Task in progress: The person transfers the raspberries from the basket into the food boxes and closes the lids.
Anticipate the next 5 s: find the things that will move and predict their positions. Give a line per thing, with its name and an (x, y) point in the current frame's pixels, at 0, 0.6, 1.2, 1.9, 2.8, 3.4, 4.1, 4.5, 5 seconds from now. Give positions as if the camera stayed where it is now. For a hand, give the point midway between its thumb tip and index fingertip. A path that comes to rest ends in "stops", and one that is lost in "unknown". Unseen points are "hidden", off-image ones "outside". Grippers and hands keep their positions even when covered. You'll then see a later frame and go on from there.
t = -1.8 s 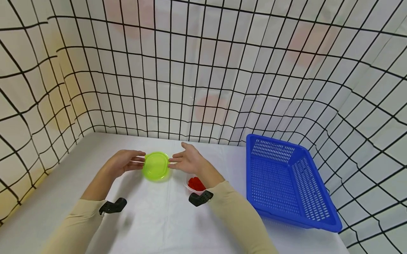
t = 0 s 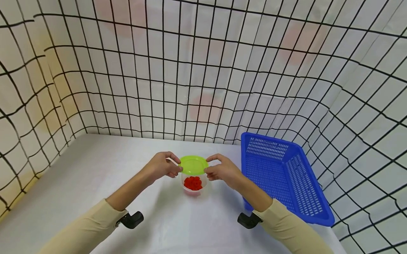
round lime-green plastic lid: (193, 165) (195, 175) (194, 177) stops
left hand: (185, 165) (187, 175) stops
right hand: (208, 165) (207, 174) (207, 176) (207, 176) (206, 175) (206, 176) (206, 176) (206, 175) (207, 171)

